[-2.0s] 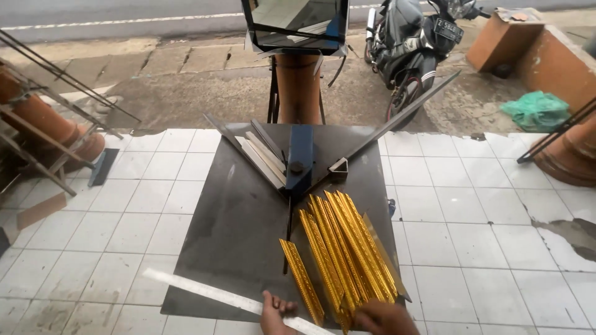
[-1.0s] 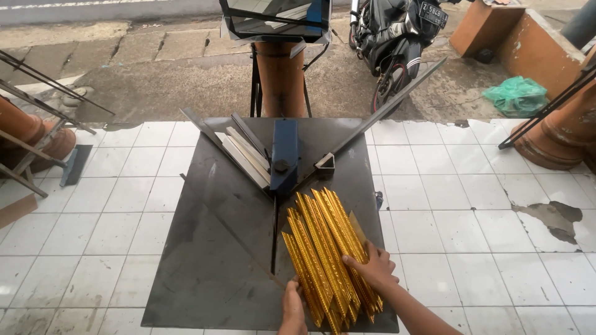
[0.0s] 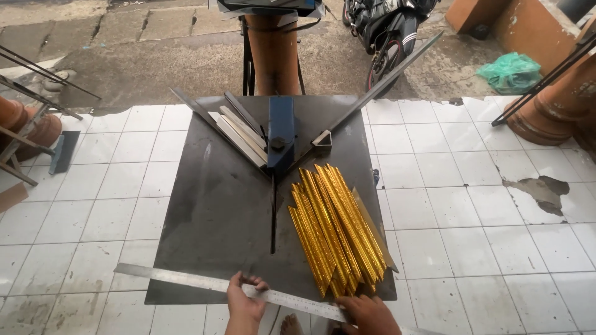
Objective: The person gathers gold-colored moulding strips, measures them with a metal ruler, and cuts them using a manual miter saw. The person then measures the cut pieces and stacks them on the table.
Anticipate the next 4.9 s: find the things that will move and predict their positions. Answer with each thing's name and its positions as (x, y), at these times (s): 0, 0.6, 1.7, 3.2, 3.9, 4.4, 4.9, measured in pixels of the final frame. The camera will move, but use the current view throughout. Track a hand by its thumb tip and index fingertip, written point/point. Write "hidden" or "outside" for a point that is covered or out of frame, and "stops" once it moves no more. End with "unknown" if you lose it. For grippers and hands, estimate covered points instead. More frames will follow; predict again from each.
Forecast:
long metal ruler: (284, 300) (312, 306) (325, 289) (325, 289) (325, 289) (325, 289) hidden
bundle of gold moulding strips: (338, 230) (338, 230) (338, 230) (337, 216) (478, 213) outside (491, 277)
left hand: (241, 274)/(244, 282) (228, 292)/(229, 305) (290, 252)/(280, 253) (342, 211)/(306, 218) (493, 206)/(434, 206) outside/(543, 246) (497, 276)/(458, 281)
right hand: (338, 325)/(334, 302) (374, 323)/(384, 311) (392, 249)/(395, 242) (341, 211)/(348, 216) (497, 203)/(491, 213) outside/(594, 251) (509, 272)/(508, 279)

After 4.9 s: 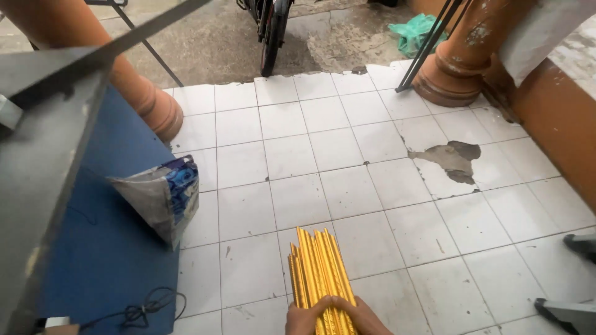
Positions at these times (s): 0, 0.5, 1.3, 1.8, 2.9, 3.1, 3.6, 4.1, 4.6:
bundle of gold moulding strips: (323, 293) (288, 273) (293, 282) (292, 284) (285, 285) (285, 286) (284, 285) (283, 284) (272, 283)
left hand: (331, 291)/(289, 304) (289, 266)/(264, 269) (290, 285)/(265, 283) (288, 265)/(280, 262) (288, 271)/(270, 264) (281, 276)/(262, 268) (277, 275)/(260, 268) (277, 277)/(261, 270) (272, 284)/(259, 270)
right hand: (326, 288)/(346, 293) (289, 272)/(306, 264) (303, 275)/(309, 270) (309, 270)/(312, 269) (293, 275)/(300, 268) (299, 281)/(303, 276) (299, 283)/(304, 283) (297, 280)/(303, 272) (271, 272)/(275, 268)

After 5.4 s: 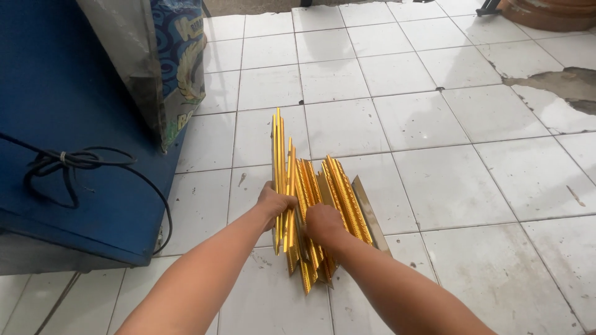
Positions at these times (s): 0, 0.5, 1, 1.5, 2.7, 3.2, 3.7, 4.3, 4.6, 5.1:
bundle of gold moulding strips: (298, 207) (293, 206) (309, 201) (305, 204) (309, 198) (288, 207) (289, 199) (289, 201) (282, 194) (288, 188)
left hand: (298, 212)/(278, 184) (291, 204)/(268, 193) (319, 200)/(295, 181) (314, 210)/(293, 192) (324, 201)/(297, 187) (295, 210)/(273, 192) (296, 199)/(279, 193) (298, 205)/(282, 191) (286, 201)/(270, 192) (302, 187)/(283, 182)
right hand: (304, 228)/(315, 226) (297, 223)/(310, 225) (336, 186)/(337, 189) (373, 205)/(374, 199) (321, 186)/(324, 187) (333, 217)/(351, 205) (345, 185)/(345, 189) (308, 197)/(311, 192) (323, 209)/(331, 203) (307, 172)/(316, 177)

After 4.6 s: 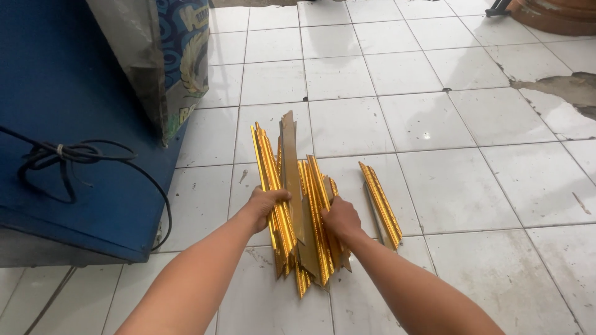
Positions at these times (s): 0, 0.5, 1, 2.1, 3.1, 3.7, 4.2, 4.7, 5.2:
bundle of gold moulding strips: (281, 194) (288, 188) (262, 186) (267, 186) (234, 188) (243, 194) (245, 195) (250, 214) (317, 194)
left hand: (285, 202)/(269, 191) (302, 188)/(282, 182) (272, 190)/(250, 185) (286, 193)/(273, 185) (252, 197)/(236, 194) (254, 203)/(242, 199) (253, 205)/(240, 200) (265, 223)/(255, 217) (330, 203)/(311, 193)
right hand: (322, 210)/(330, 204) (308, 173)/(317, 177) (314, 230)/(330, 211) (313, 199)/(311, 196) (296, 198)/(304, 202) (308, 214)/(315, 207) (304, 224)/(310, 212) (392, 194)/(395, 190) (390, 189)/(398, 181)

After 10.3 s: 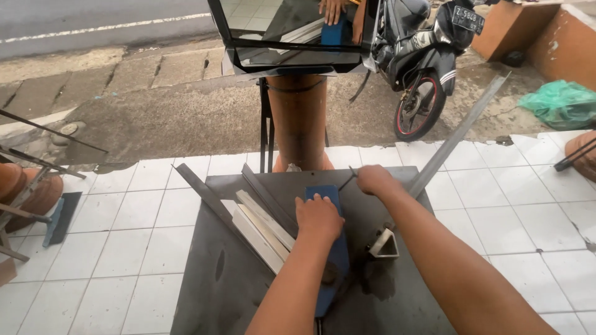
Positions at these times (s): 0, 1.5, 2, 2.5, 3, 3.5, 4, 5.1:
sliding miter saw table top: (317, 288) outside outside outside outside outside (322, 318) (323, 315)
small black T-handle tool: (348, 180) (358, 234) stops
left hand: (334, 219)/(325, 201) outside outside outside outside outside/(254, 299) (274, 320)/(255, 277) (266, 309)/(256, 276)
right hand: (357, 179)/(362, 180) outside outside outside outside/(450, 298) (427, 296)/(431, 261) (419, 275)/(428, 244) (420, 268)/(426, 239)

